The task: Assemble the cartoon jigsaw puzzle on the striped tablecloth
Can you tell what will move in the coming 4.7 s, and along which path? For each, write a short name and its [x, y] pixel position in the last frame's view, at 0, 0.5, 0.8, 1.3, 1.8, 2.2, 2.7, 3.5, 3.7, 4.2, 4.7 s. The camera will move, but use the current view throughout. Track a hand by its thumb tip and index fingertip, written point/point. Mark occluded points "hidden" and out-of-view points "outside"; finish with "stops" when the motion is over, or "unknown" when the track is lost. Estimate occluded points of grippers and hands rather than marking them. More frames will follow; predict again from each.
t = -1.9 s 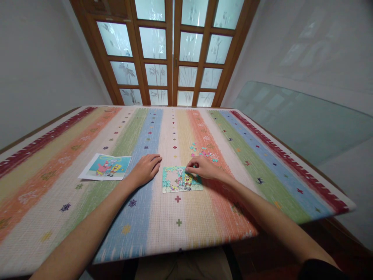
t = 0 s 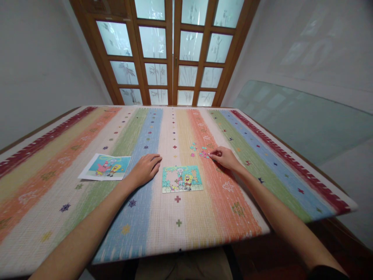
small turquoise jigsaw piece: [212, 156] [214, 157] [216, 161] [215, 161] [213, 161] [211, 163] [211, 163] [196, 173] stops
right hand: [209, 155]/[210, 157] [213, 157]/[210, 156] [220, 162]/[216, 162] [216, 162]/[214, 163] [214, 163]/[215, 164] [214, 162]/[210, 164] [210, 164]/[212, 165] [196, 175]/[196, 174] [194, 177]/[193, 177] stops

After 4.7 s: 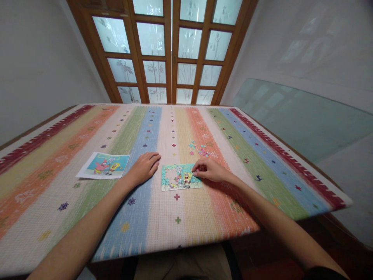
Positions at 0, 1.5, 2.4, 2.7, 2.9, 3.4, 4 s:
right hand: [193, 175]/[193, 175] [195, 171]/[200, 170] [204, 154]/[210, 158] [208, 146]/[207, 147] [202, 146]/[201, 146] [192, 146]/[190, 146] [193, 149]/[194, 149]

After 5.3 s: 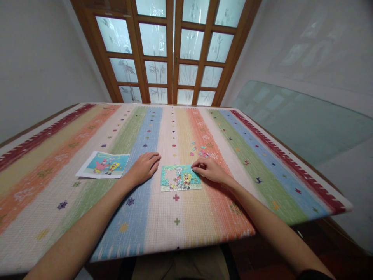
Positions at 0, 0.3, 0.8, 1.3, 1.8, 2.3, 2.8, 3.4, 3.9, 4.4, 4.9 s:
left hand: [158, 163]/[161, 159] [158, 163]/[160, 159] [158, 163]/[161, 159] [158, 163]/[161, 159] [158, 163]/[161, 159] [158, 163]/[161, 159] [158, 163]/[161, 159] [160, 162]/[164, 159] [194, 179]/[194, 160] [195, 179]/[194, 159] [195, 179]/[193, 157]

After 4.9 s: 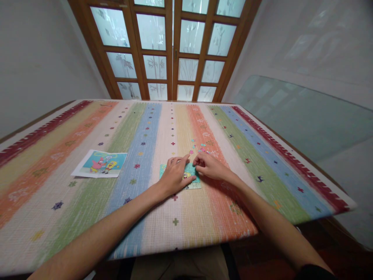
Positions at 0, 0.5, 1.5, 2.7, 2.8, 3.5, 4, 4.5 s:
left hand: [195, 177]/[192, 156] [194, 176]/[191, 157] [194, 178]/[193, 160] [191, 167]/[191, 170] [190, 167]/[191, 170] [183, 172]/[183, 175] [192, 177]/[194, 170] [192, 176]/[195, 170]

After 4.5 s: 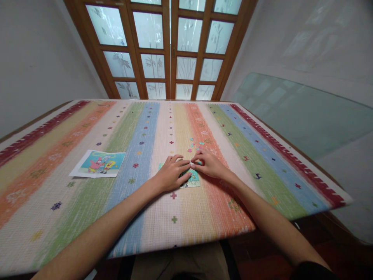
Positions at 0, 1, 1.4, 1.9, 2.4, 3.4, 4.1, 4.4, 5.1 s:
left hand: [191, 175]/[194, 169] [190, 174]/[193, 170] [190, 175]/[193, 169] [190, 175]/[194, 169] [191, 175]/[193, 170] [187, 178]/[185, 172] [186, 176]/[186, 174] [185, 170]/[187, 165] [188, 166]/[187, 159]
right hand: [191, 165]/[192, 165] [196, 165]/[194, 167] [195, 167]/[194, 167] [197, 163]/[196, 164] [198, 164]/[200, 164] [193, 163]/[193, 164] [193, 163]/[194, 165] [191, 167]/[190, 167] [192, 164]/[190, 165]

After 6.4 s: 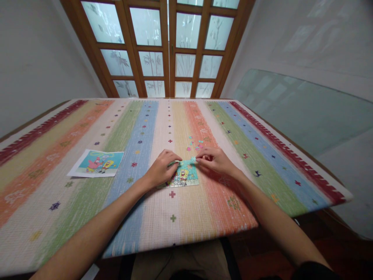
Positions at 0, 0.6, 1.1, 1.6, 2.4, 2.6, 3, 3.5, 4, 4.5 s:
small turquoise jigsaw piece: [194, 159] [191, 165] [191, 165] [190, 165] [190, 163] [190, 164] [189, 165] [188, 166] [187, 164] [192, 164]
left hand: [179, 163]/[182, 163] [185, 175]/[189, 170] [187, 177]/[190, 171] [187, 176]/[191, 169] [187, 175]/[190, 169] [186, 175]/[189, 168] [186, 175]/[189, 172] [186, 175]/[187, 174] [186, 175]/[188, 173] [184, 175]/[188, 170]
right hand: [196, 160]/[196, 163] [193, 166]/[193, 168] [192, 165]/[193, 166] [190, 165]/[192, 166] [191, 162]/[192, 163] [191, 165]/[192, 164] [190, 165]/[192, 165] [188, 166]/[192, 166] [188, 164]/[192, 165] [198, 165]/[192, 168]

